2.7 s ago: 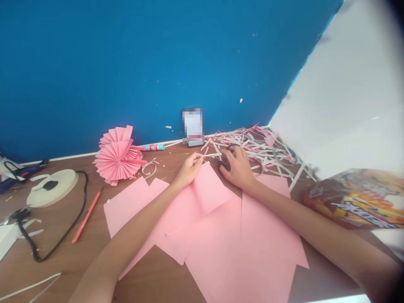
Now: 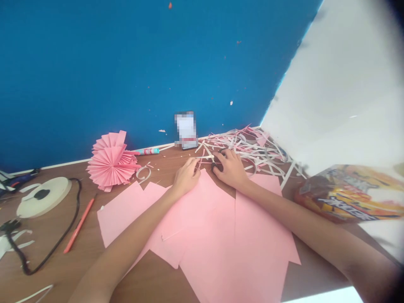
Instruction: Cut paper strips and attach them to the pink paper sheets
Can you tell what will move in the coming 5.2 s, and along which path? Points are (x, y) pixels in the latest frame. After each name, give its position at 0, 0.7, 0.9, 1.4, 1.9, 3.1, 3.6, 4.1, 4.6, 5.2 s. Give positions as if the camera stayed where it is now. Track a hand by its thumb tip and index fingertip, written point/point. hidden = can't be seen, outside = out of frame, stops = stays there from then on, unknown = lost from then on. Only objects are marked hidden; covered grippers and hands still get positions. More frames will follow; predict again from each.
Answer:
black-handled scissors: (215, 159) (215, 156) (215, 155) (210, 160) (207, 171) (207, 168) stops
pink sheet with white tape edges: (193, 204) (193, 199) (188, 198) (190, 194) (188, 193) (191, 191) (190, 191) (191, 192) (189, 194) (189, 196)
left hand: (198, 170)/(203, 160) (195, 164)/(197, 165) (198, 164)/(199, 171) (195, 162)/(196, 163) (190, 159)/(191, 163) stops
right hand: (216, 166)/(214, 154) (218, 162)/(217, 149) (218, 162)/(216, 149) (210, 165)/(206, 158) (206, 175)/(205, 169) (207, 175)/(204, 173) (207, 175)/(204, 173) (206, 174)/(204, 170) (210, 172)/(206, 164) (212, 174)/(207, 163)

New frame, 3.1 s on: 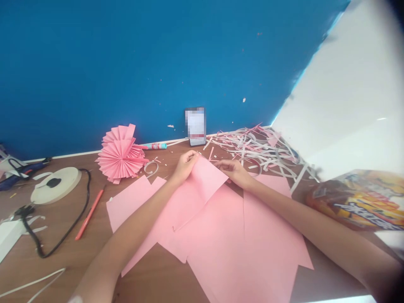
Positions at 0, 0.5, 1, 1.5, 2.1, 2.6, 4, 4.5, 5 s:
black-handled scissors: (219, 166) (220, 167) (219, 166) (217, 163) (218, 166) (218, 166) (221, 160) (223, 161) (230, 156)
left hand: (200, 155)/(200, 160) (199, 156)/(199, 160) (199, 156)/(200, 160) (201, 158)/(202, 156) (201, 156)/(200, 158) (193, 152)/(196, 157) (195, 154)/(195, 151) stops
right hand: (217, 173)/(213, 171) (216, 172)/(213, 171) (216, 172)/(213, 168) (219, 169)/(215, 161) (221, 172)/(216, 161) (221, 171)/(217, 159) (224, 168)/(220, 158) (225, 167)/(223, 155) (239, 162)/(232, 160)

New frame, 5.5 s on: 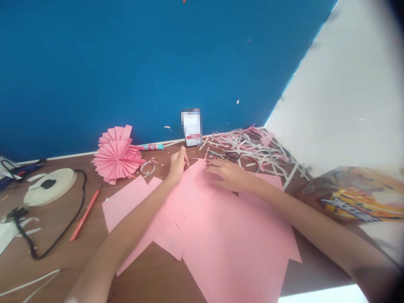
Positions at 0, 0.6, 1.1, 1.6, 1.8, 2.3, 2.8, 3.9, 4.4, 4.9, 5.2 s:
pink sheet with white tape edges: (193, 191) (190, 191) (184, 184) (202, 147) (213, 144) (215, 154) (203, 166) (223, 128) (214, 139) stops
large pink paper sheets: (232, 244) (232, 244) (232, 244) (232, 244) (232, 244) (232, 244) (232, 244) (232, 244) (232, 244) (215, 207) (213, 241)
plain pink paper sheet: (268, 216) (268, 216) (268, 216) (268, 216) (268, 216) (268, 216) (268, 216) (268, 216) (268, 216) (257, 214) (270, 238)
left hand: (184, 147)/(187, 159) (181, 144)/(180, 153) (182, 157)/(178, 153) (186, 150)/(186, 146) (187, 152)/(187, 150) (177, 145)/(180, 145) unknown
right hand: (212, 180)/(204, 173) (212, 199)/(202, 184) (209, 185)/(210, 188) (235, 143)/(230, 148) (240, 140)/(235, 146) (239, 145)/(235, 151) (221, 156)/(220, 161) (251, 131)/(246, 138) (240, 140)/(238, 147) stops

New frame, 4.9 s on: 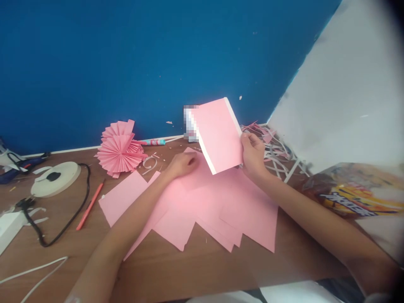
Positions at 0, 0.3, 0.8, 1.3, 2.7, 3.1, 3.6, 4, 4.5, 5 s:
pink sheet with white tape edges: (218, 136) (217, 137) (203, 163) (206, 200) (186, 201) stops
large pink paper sheets: (216, 200) (213, 231) (215, 234) stops
plain pink paper sheet: (256, 209) (268, 232) (268, 237) stops
left hand: (195, 161)/(192, 165) (206, 176)/(202, 179) (177, 142)/(192, 146) (197, 155)/(203, 153) (205, 168)/(207, 171) (202, 171)/(213, 162) (204, 173)/(213, 167) stops
right hand: (245, 135)/(240, 142) (243, 137)/(239, 142) (224, 153)/(223, 158) (211, 182)/(210, 176) (213, 171)/(205, 170) stops

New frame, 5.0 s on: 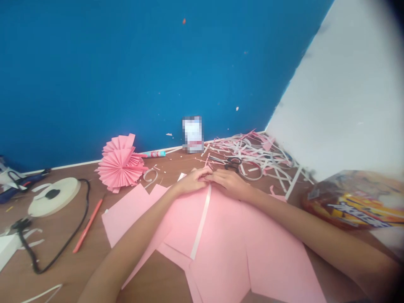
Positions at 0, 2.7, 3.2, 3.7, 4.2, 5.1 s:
pink sheet with white tape edges: (186, 216) (203, 250) (203, 250) (194, 208) (202, 192) (221, 146)
stack of pink and lavender papers: hidden hidden hidden (121, 220) (140, 223) (140, 223)
right hand: (216, 182)/(204, 180) (213, 183)/(205, 168) (209, 192)/(204, 168) (212, 186)/(205, 169) (219, 172)/(214, 163) (250, 142)/(250, 139)

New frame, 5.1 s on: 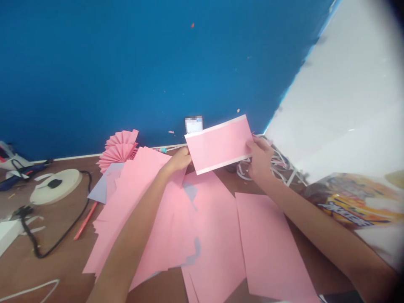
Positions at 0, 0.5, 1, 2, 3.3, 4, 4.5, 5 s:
pink sheet with white tape edges: (220, 145) (193, 196) (185, 201) (186, 206) (187, 204) (187, 208) stops
red thread spool: hidden hidden (39, 123) (194, 151) (166, 147) stops
left hand: (199, 156)/(201, 153) (200, 160)/(202, 161) (193, 168)/(199, 164) (197, 160)/(197, 146) (211, 170)/(209, 174) (208, 172)/(207, 176) (209, 174)/(209, 179) (210, 174)/(210, 178)
right hand: (248, 142)/(248, 140) (211, 171)/(210, 170) (211, 172)/(208, 169) (212, 175)/(209, 169) (214, 170)/(213, 161) (216, 175)/(206, 169) (216, 177)/(203, 174) (215, 177)/(205, 173)

